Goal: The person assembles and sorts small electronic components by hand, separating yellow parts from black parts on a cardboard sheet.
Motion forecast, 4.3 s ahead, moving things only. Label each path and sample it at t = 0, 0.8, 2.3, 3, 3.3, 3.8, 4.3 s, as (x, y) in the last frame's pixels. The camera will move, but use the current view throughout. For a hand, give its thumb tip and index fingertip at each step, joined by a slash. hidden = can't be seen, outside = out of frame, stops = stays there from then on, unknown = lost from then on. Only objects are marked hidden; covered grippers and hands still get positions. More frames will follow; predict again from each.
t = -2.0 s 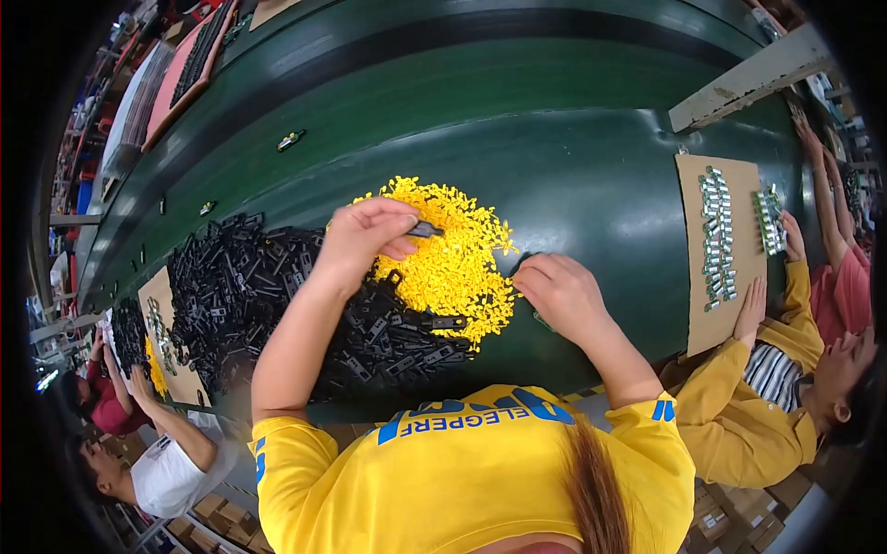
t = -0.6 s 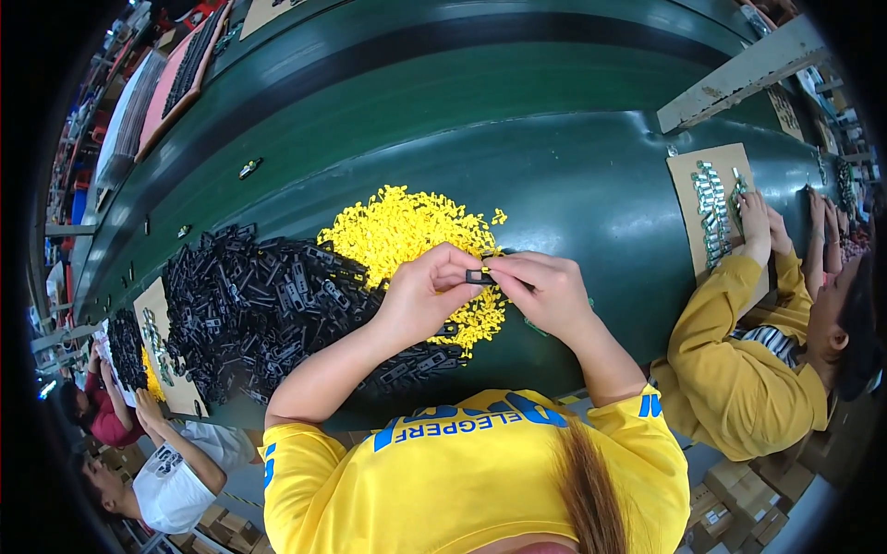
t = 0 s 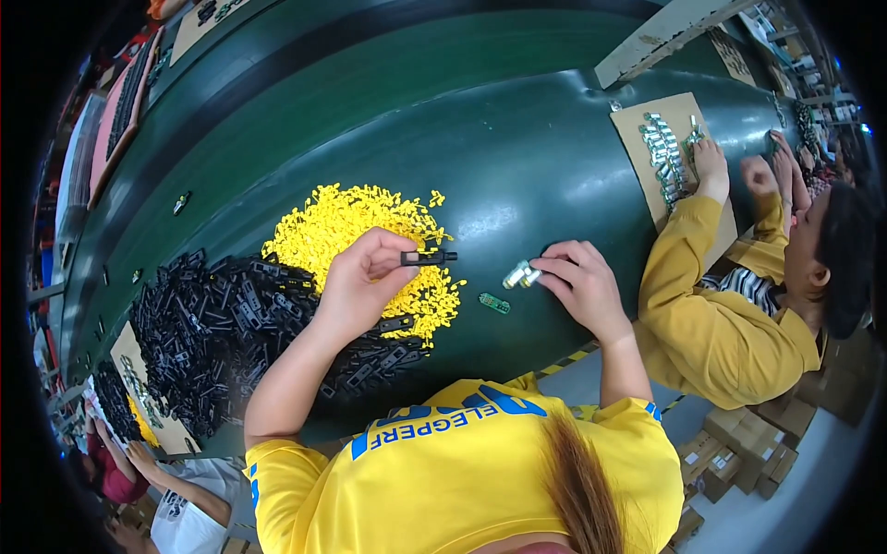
black plastic housing: (427, 258) (411, 269) (398, 278) (396, 272) (407, 265) (189, 206) (189, 206)
green circuit board with silver battery: (531, 276) (420, 269) (393, 284) (392, 271) (394, 270) (188, 205) (188, 205)
left hand: (408, 274)/(409, 253) (431, 282)/(430, 260) (417, 278)/(412, 257) (422, 280)/(417, 260) (405, 266)/(410, 257) (237, 254)/(240, 237) (250, 245)/(251, 238)
right hand: (546, 278)/(540, 261) (464, 272)/(458, 258) (470, 249)/(469, 236) (446, 267)/(442, 251) (440, 264)/(431, 247) (491, 209)/(484, 185) (462, 241)/(460, 232)

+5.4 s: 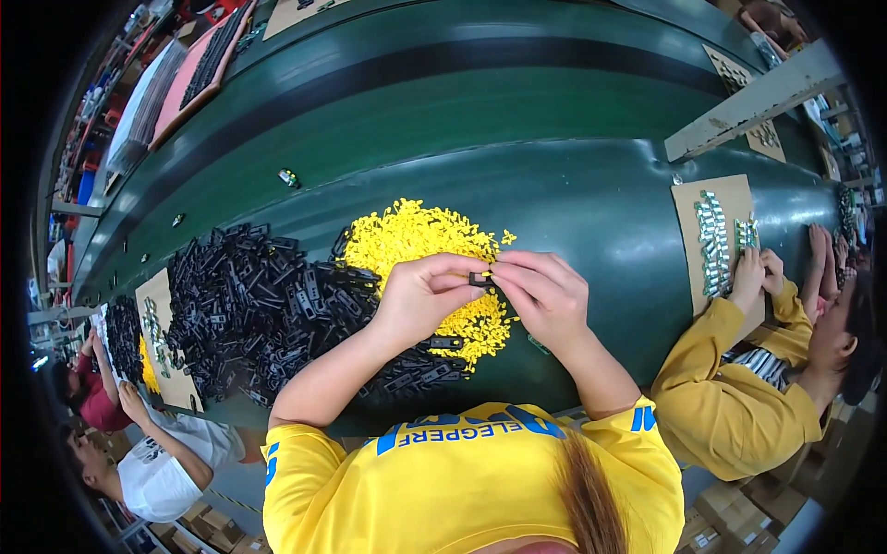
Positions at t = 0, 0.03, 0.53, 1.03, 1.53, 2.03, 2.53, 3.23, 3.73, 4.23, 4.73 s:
black plastic housing: (481, 278) (484, 279) (483, 270) (493, 279) (496, 289) (496, 287) (500, 285) (502, 260) (255, 158) stops
black plastic housing: hidden hidden hidden hidden hidden hidden hidden hidden hidden (374, 229) (405, 207)
green circuit board with silver battery: (545, 270) (545, 270) (545, 270) (530, 272) (498, 289) (494, 288) (484, 284) (485, 273) (254, 158) stops
left hand: (472, 292)/(479, 271) (474, 294)/(481, 273) (464, 289)/(467, 266) (467, 295)/(471, 274) (488, 307)/(492, 283) (484, 305)/(488, 285) (465, 292)/(476, 282) (466, 289)/(464, 272) (336, 216)/(335, 202) (359, 222)/(375, 211) (380, 199)/(394, 189)
right hand: (505, 278)/(501, 268) (507, 277)/(502, 267) (545, 272)/(542, 250) (545, 286)/(545, 270) (521, 297)/(516, 284) (510, 298)/(508, 280) (497, 293)/(494, 280) (489, 268)/(479, 250) (534, 246)/(535, 213) (528, 248)/(523, 233) (522, 244)/(516, 235)

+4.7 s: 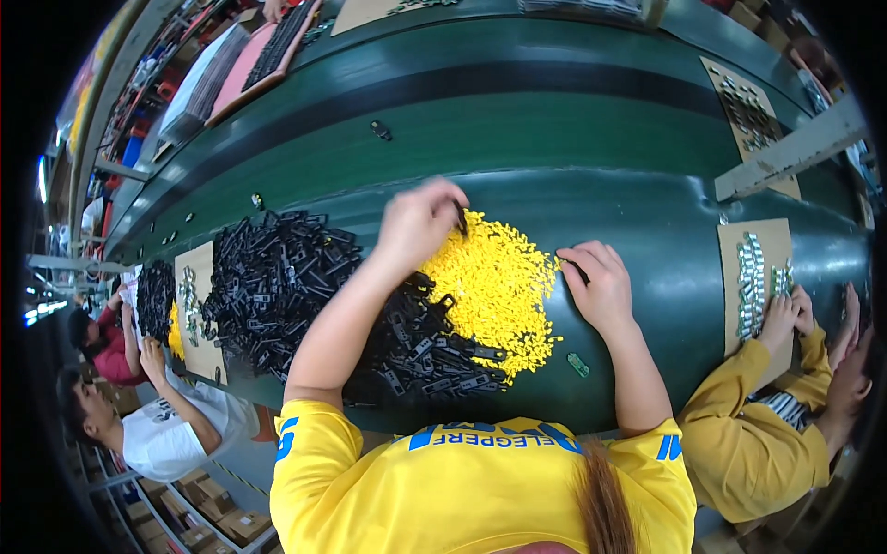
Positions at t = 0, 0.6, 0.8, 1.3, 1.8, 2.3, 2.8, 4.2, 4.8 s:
black plastic housing: (460, 217) (443, 209) (437, 206) (423, 199) (507, 256) (507, 258) (521, 286) (542, 304) (540, 304)
small yellow plastic button: hidden hidden hidden hidden hidden (567, 250) (528, 282) hidden hidden
left hand: (436, 207)/(451, 198) (368, 135)/(372, 128) (362, 137)/(358, 139) (421, 173)/(428, 183) (494, 253)/(502, 246) (493, 274)/(498, 249) (518, 301)/(521, 277) (533, 318)/(538, 296) (518, 312)/(525, 301)
right hand: (568, 265)/(564, 256) (577, 259)/(571, 251) (572, 258)/(566, 247) (556, 260)/(553, 249) (583, 261)/(581, 244) (577, 251)/(577, 238) (547, 283)/(546, 276) (562, 315)/(560, 299) (552, 312)/(546, 293)

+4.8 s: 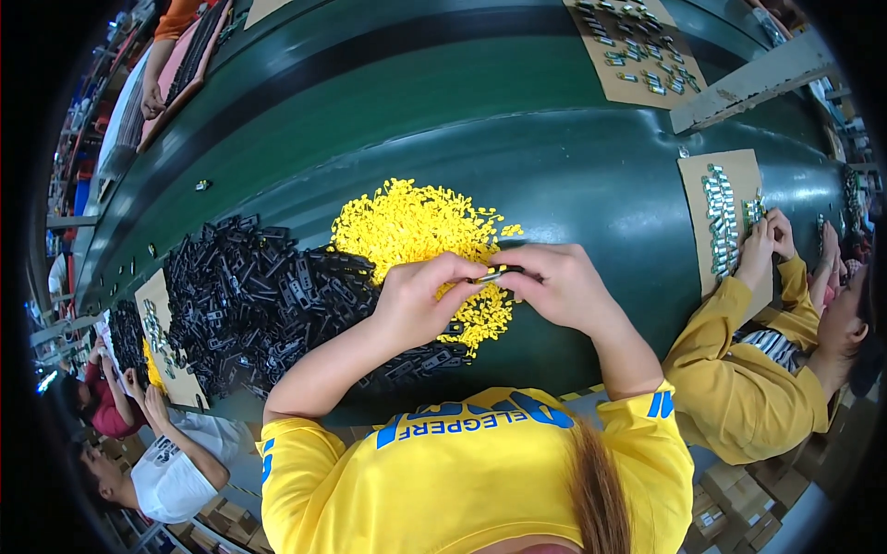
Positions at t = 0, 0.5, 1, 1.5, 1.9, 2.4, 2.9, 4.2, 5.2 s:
black plastic housing: (496, 271) (476, 239) (481, 239) (361, 153) (290, 148) stops
green circuit board with silver battery: (486, 277) (471, 237) (482, 241) (369, 148) hidden hidden hidden hidden hidden
cardboard sheet with circuit boards: (638, 46) (638, 46) (638, 46) (638, 46) (608, 38) (585, 29) (532, 71) (601, 237) (601, 237)
left hand: (470, 286)/(474, 273) (459, 252)/(458, 230) (468, 263)/(462, 239) (363, 169)/(355, 150) (491, 95)/(480, 77) (560, 84)/(562, 81) (456, 133)/(459, 116) (478, 315)/(487, 292) (458, 305)/(453, 253)
right hand: (507, 281)/(497, 262) (492, 257)/(483, 233) (497, 244)/(480, 237) (489, 166)/(490, 143) (604, 90)/(633, 77) (608, 92)/(629, 73) (625, 129)/(657, 112) (533, 267)/(528, 246) (524, 275)/(512, 266)

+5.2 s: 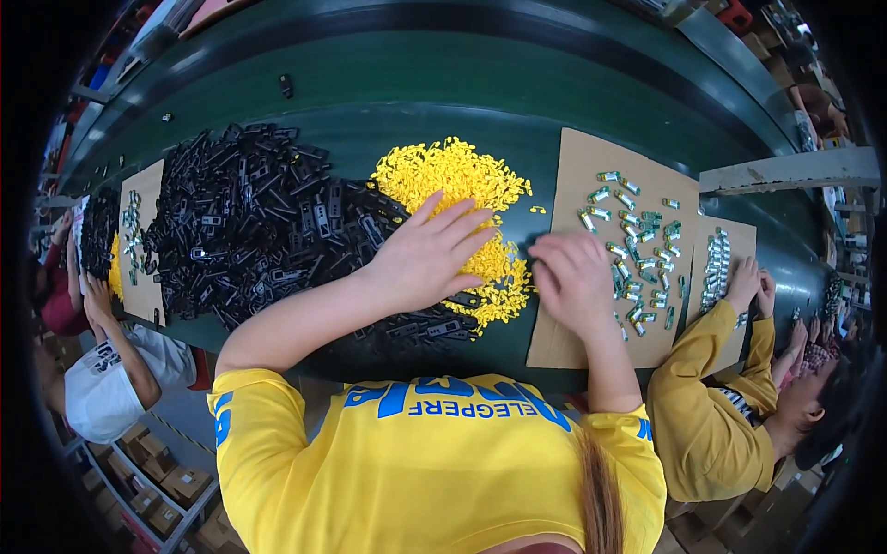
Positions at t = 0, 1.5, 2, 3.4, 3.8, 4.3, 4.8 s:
black plastic housing: hidden hidden (502, 191) (585, 233) (579, 233) (579, 227) (570, 215)
small yellow plastic button: hidden (508, 262) (495, 238) (504, 242) (506, 244) (504, 234) hidden
left hand: (477, 280)/(488, 228) (379, 197)/(388, 191) (447, 205)/(455, 191) (491, 259)/(497, 236) (486, 260)/(495, 238) (485, 255)/(492, 233) (481, 236)/(487, 211)
right hand: (545, 269)/(538, 257) (526, 277)/(517, 268) (504, 245)/(503, 232) (521, 248)/(516, 232) (521, 250)/(517, 236) (519, 242)/(517, 226) (608, 187)/(606, 172)

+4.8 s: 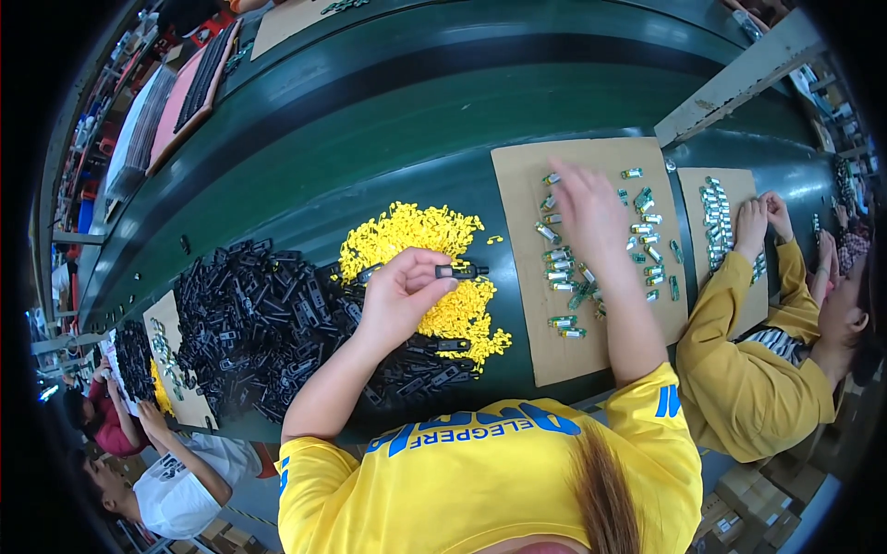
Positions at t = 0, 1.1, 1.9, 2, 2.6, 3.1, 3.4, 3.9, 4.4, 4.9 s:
black plastic housing: (460, 271) (430, 285) (278, 186) stops
black plastic housing: hidden hidden hidden (330, 267) (417, 256) (458, 269) (466, 270) (467, 256) (468, 274) (478, 281)
green circuit board with silver battery: (553, 179) (445, 286) (275, 185) stops
green circuit board with silver battery: hidden (552, 193) (552, 193) (552, 193) (552, 193) (552, 193) (552, 193) (547, 194) (467, 273) (478, 283)
small yellow plastic button: hidden hidden (496, 240) (496, 240) (494, 242) (461, 260) (469, 264) hidden hidden hidden
left hand: (449, 287)/(447, 261) (456, 298)/(459, 279) (320, 227)/(322, 210) (325, 264)/(331, 249) (406, 253)/(416, 238) (451, 284)/(453, 259) (458, 286)/(461, 262) (451, 273)/(450, 251) (464, 286)/(465, 266) (463, 296)/(465, 275)
right hand: (560, 190)/(553, 175) (478, 289)/(473, 270) (511, 236)/(502, 215) (514, 242)/(505, 224) (504, 233)/(504, 225) (477, 261)/(475, 255) (485, 269)/(476, 257) (558, 200)/(557, 189) (488, 276)/(484, 263) (481, 300)/(478, 273)

